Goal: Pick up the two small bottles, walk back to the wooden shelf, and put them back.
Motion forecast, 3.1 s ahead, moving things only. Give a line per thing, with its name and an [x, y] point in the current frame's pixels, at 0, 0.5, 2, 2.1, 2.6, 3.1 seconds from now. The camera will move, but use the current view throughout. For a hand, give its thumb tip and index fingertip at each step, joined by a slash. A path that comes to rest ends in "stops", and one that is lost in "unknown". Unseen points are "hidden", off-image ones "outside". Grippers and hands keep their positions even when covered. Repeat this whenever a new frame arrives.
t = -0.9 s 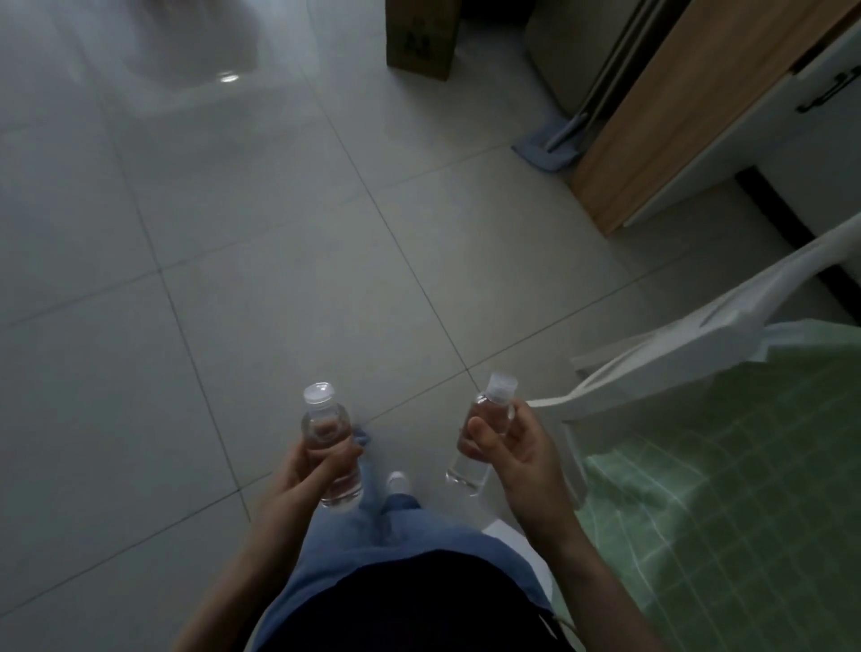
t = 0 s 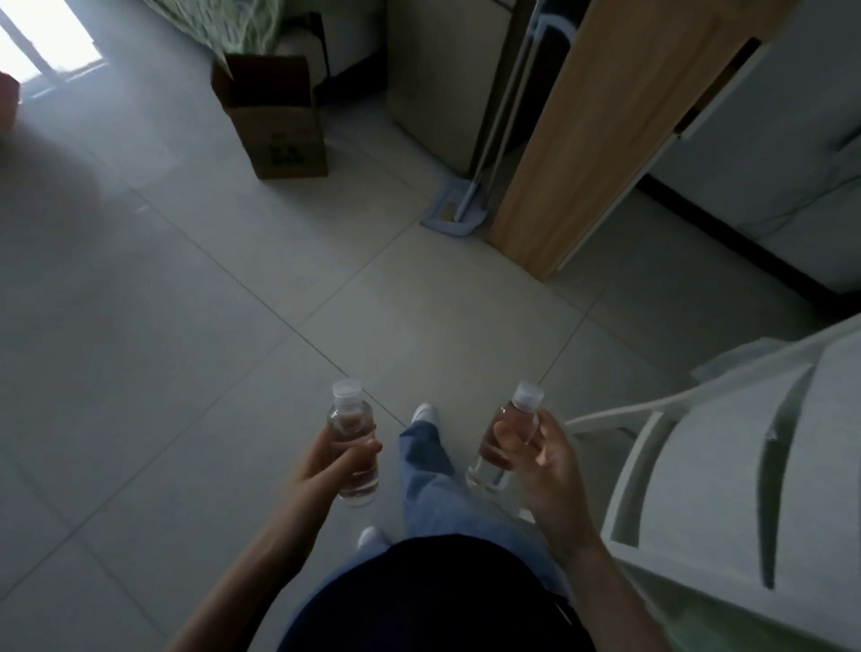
small clear bottle with white cap: [352, 444] [451, 231] outside outside outside outside
small clear bottle with white cap: [506, 438] [560, 252] outside outside outside outside
left hand: [382, 454]/[378, 427] [465, 233]/[465, 229] outside outside outside outside
right hand: [493, 424]/[497, 417] [549, 249]/[554, 238] outside outside outside outside

